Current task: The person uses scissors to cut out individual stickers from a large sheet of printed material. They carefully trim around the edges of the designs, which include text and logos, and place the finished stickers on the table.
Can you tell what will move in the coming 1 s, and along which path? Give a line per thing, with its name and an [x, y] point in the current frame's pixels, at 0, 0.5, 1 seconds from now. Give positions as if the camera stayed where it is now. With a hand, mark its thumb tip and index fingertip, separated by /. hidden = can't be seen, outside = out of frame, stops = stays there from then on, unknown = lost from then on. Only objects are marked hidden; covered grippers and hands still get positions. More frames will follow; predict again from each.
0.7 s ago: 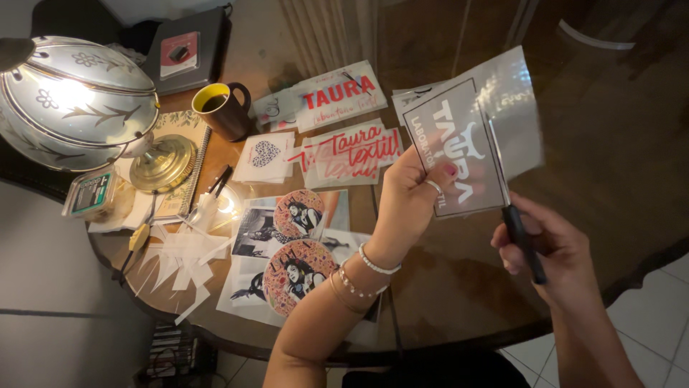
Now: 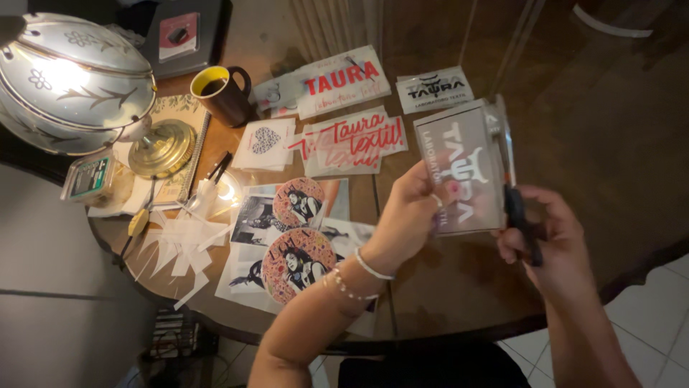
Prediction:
black-handled scissors: [514, 194] [597, 171] [618, 157]
clear sticker with white TAURA logo: [460, 170] [412, 215] [419, 210]
translucent film strip: [496, 127] [526, 235] [542, 233]
left hand: [452, 187]/[460, 169] [424, 210]/[415, 169] [537, 242]/[546, 219]
right hand: [507, 234]/[522, 196] [578, 199]/[605, 186] [592, 183]/[617, 176]

